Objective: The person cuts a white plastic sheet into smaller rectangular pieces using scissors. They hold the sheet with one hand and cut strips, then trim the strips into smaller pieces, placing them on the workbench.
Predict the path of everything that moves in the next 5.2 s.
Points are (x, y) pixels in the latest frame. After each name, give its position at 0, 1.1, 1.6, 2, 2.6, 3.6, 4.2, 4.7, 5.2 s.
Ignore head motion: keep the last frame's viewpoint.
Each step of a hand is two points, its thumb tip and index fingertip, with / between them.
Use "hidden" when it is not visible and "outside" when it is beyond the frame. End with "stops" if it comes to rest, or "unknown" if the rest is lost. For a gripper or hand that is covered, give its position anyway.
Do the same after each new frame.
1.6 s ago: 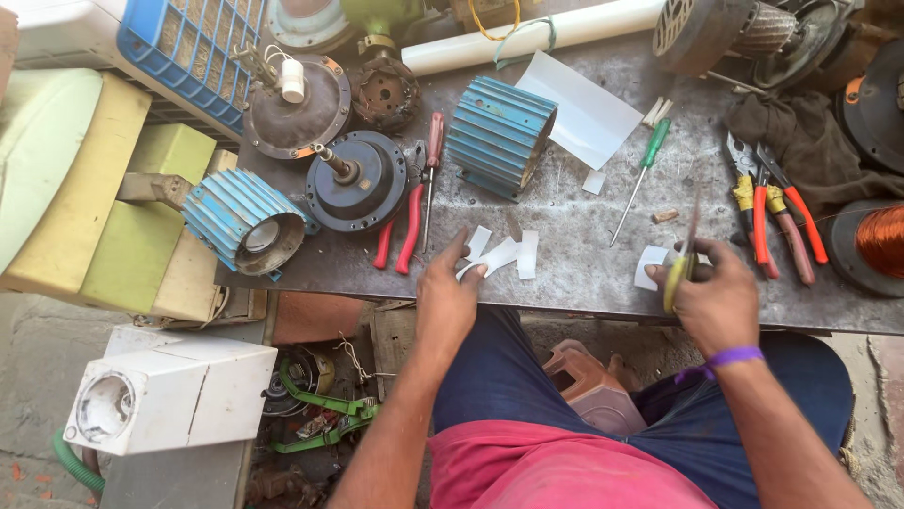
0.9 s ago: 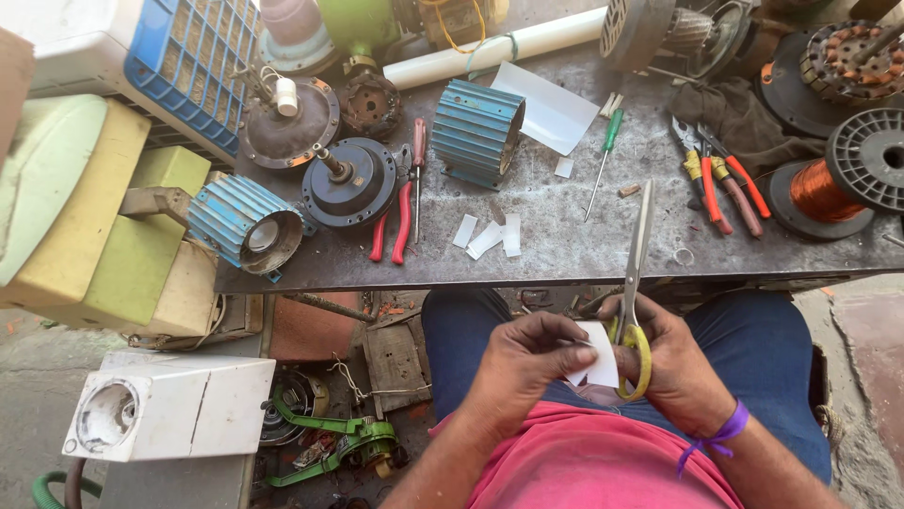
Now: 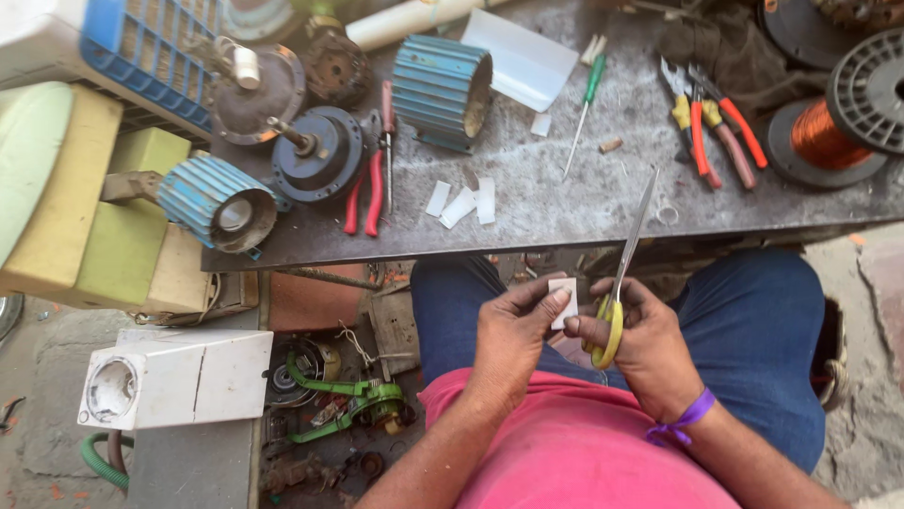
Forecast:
yellow-handled scissors: (620, 283) (618, 276) (617, 275) (615, 275) (616, 276) (615, 277) (620, 275) (589, 305) (583, 301)
small white plastic strip: (562, 301) (570, 296) (569, 296) (568, 296) (568, 297) (566, 298) (566, 289) (540, 220) (539, 220)
left hand: (562, 293)/(568, 280) (560, 295)/(559, 288) (559, 296)/(558, 289) (556, 296)/(557, 287) (556, 296)/(557, 288) (556, 299)/(547, 279) (562, 303)/(559, 280) (539, 238)/(530, 211) (541, 237)/(530, 209)
right hand: (578, 322)/(589, 292) (584, 314)/(592, 283) (581, 316)/(591, 286) (581, 313)/(591, 285) (580, 315)/(590, 285) (580, 317)/(589, 288) (580, 311)/(590, 282) (567, 344)/(567, 318) (561, 340)/(559, 308)

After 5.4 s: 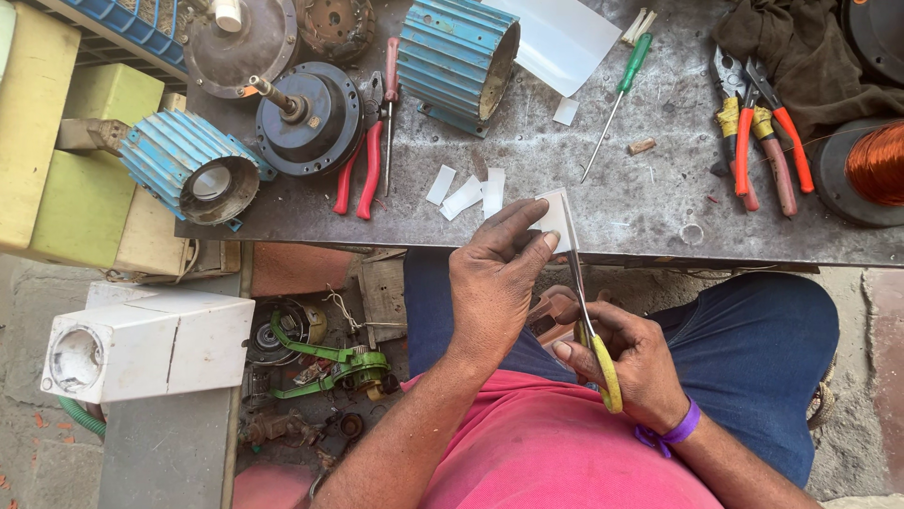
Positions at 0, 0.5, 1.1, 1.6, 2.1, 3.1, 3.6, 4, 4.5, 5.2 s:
yellow-handled scissors: (585, 308) (588, 298) (591, 281) (674, 232) (711, 269) (715, 275) (712, 274) (710, 273) (707, 276) (636, 327)
small white plastic strip: (554, 221) (561, 219) (571, 224) (577, 295) (592, 300) (593, 294) (592, 295) (591, 295) (585, 297) (554, 277)
left hand: (553, 240)/(543, 207) (561, 238)/(554, 204) (573, 244)/(563, 210) (564, 309)/(580, 278) (562, 321)/(560, 292) (558, 308)/(564, 289) (561, 312)/(564, 291) (558, 311)/(560, 291) (558, 306)/(565, 290) (566, 277)/(575, 270)
right hand: (558, 351)/(559, 314) (566, 338)/(567, 319) (567, 309)/(570, 295) (614, 285)/(637, 240) (631, 301)/(664, 267) (634, 304)/(672, 268) (633, 303)/(670, 269) (632, 304)/(668, 268) (628, 305)/(665, 269) (608, 367)/(599, 337)

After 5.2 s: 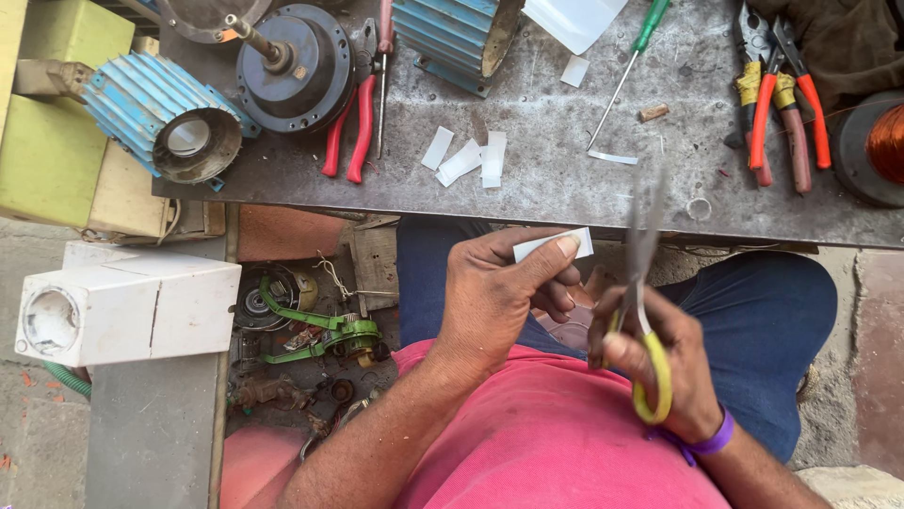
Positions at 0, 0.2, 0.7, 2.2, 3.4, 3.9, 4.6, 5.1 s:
yellow-handled scissors: (636, 300) (600, 311) (600, 312) (698, 234) (740, 259) (742, 259) (744, 256) (761, 260)
small white plastic strip: (552, 246) (543, 237) (545, 237) (560, 304) (592, 254) (594, 253) (596, 241) (608, 233)
left hand: (566, 246)/(574, 239) (554, 236)/(563, 228) (555, 238)/(564, 228) (582, 306)/(590, 304) (570, 250)/(576, 242) (572, 247)/(577, 242) (581, 238)/(557, 217) (603, 253)/(590, 215)
right hand: (605, 341)/(596, 309) (577, 368)/(577, 336) (577, 367)/(575, 332) (607, 302)/(632, 258) (635, 279)/(681, 251) (634, 280)/(680, 252) (636, 272)/(682, 247) (642, 268)/(693, 246)

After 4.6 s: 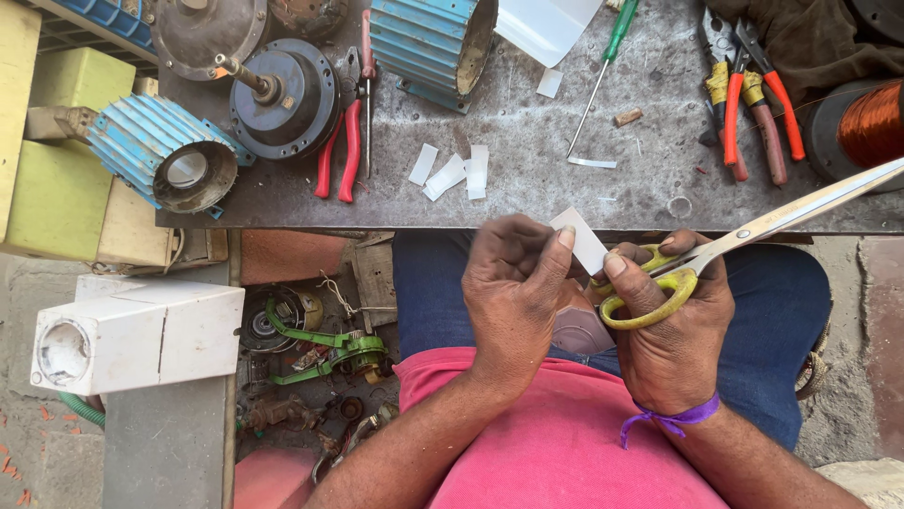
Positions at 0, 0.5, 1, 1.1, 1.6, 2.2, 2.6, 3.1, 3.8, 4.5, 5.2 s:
yellow-handled scissors: (718, 247) (733, 250) (605, 311) (593, 310) (598, 312) (608, 311) (649, 217) (680, 160) (694, 157) stops
large white plastic sheet: (547, 24) (547, 24) (547, 24) (547, 24) (547, 24) (547, 24) (547, 24) (547, 24) (547, 24) outside (595, 238)
small white plastic strip: (581, 240) (591, 232) (568, 240) (565, 241) (576, 255) (570, 256) (539, 248) (461, 198) (442, 286) (435, 292) (596, 308)
small white plastic piece: hidden hidden hidden hidden hidden hidden hidden (449, 174) (424, 174) stops
left hand: (565, 238)/(542, 219) (587, 252)/(573, 216) (560, 256)/(551, 217) (558, 258)/(551, 222) (570, 270)/(567, 233) (562, 270)/(560, 233) (534, 261)/(530, 225) (457, 203)/(435, 155) (443, 281)/(441, 261) (437, 282)/(435, 267) (598, 296)/(597, 290)
right hand: (620, 268)/(664, 242) (626, 264)/(674, 240) (576, 352)/(565, 314) (565, 360)/(560, 318) (569, 346)/(570, 320) (577, 332)/(578, 316) (630, 234)/(677, 217) (676, 202)/(695, 190) (487, 194)/(517, 148) (563, 47)/outside (612, 348)/(607, 341)

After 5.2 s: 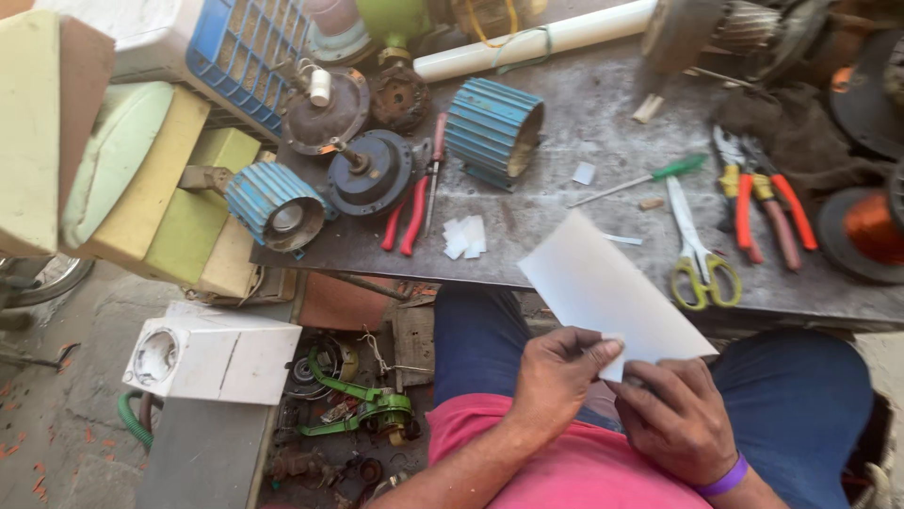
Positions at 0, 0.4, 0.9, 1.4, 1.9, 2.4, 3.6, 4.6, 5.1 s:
large white plastic sheet: (610, 297) (698, 323) (755, 298) (692, 338) (656, 352) (650, 370) (685, 356) (662, 281) (655, 320)
small white plastic strip: (612, 359) (680, 395) (675, 369) (636, 333) (612, 328) (608, 316) hidden (610, 340) (658, 442)
left hand: (612, 346)/(613, 344) (691, 381)/(686, 379) (690, 359)/(682, 355) (661, 327)/(662, 321) (623, 316)/(628, 304) (613, 303)/(622, 315) (621, 361)/(622, 356) (615, 334)/(594, 295) (629, 433)/(650, 428)
right hand: (625, 395)/(618, 383) (738, 403)/(763, 356) (772, 397)/(814, 352) (718, 393)/(774, 330) (686, 323)/(673, 321) (705, 323)/(682, 308) (697, 274)/(684, 289) (698, 331)/(732, 278) (718, 318)/(723, 308)

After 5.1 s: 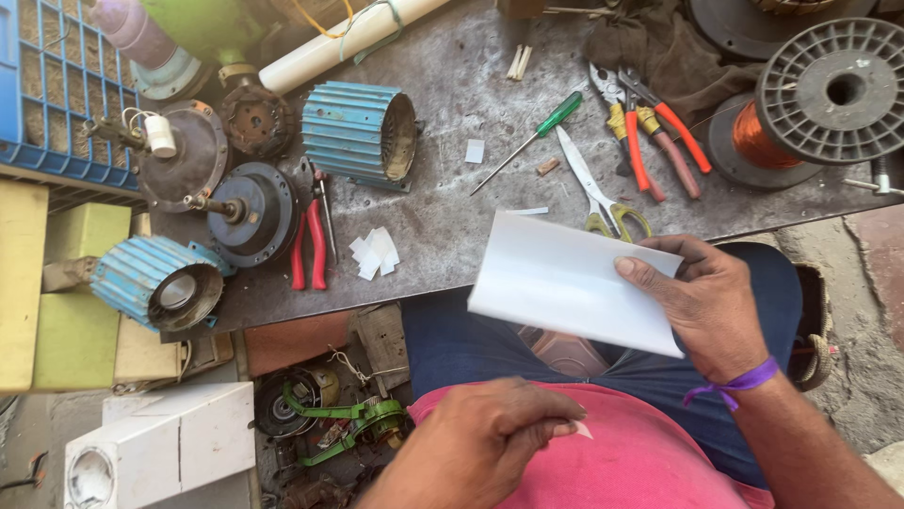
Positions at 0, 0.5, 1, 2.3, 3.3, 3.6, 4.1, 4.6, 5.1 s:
large white plastic sheet: (572, 283) (568, 301) (564, 250) (551, 259) (568, 250) (560, 277) (534, 251) (530, 255) (534, 238)
small white plastic strip: (581, 428) (572, 375) (565, 330) hidden hidden hidden hidden hidden hidden
left hand: (551, 428)/(571, 415) (494, 303)/(493, 294) (550, 326)/(558, 317) (506, 303)/(502, 286) (490, 313)/(478, 249) (471, 294)/(487, 260) (504, 304)/(502, 292) (539, 313)/(519, 287) (546, 304)/(516, 269)
right hand: (627, 267)/(633, 252) (608, 280)/(615, 247) (578, 329)/(579, 326) (584, 295)/(631, 181) (603, 307)/(603, 264) (600, 320)/(595, 273) (635, 281)/(619, 217) (574, 312)/(595, 254) (573, 311)/(601, 244)

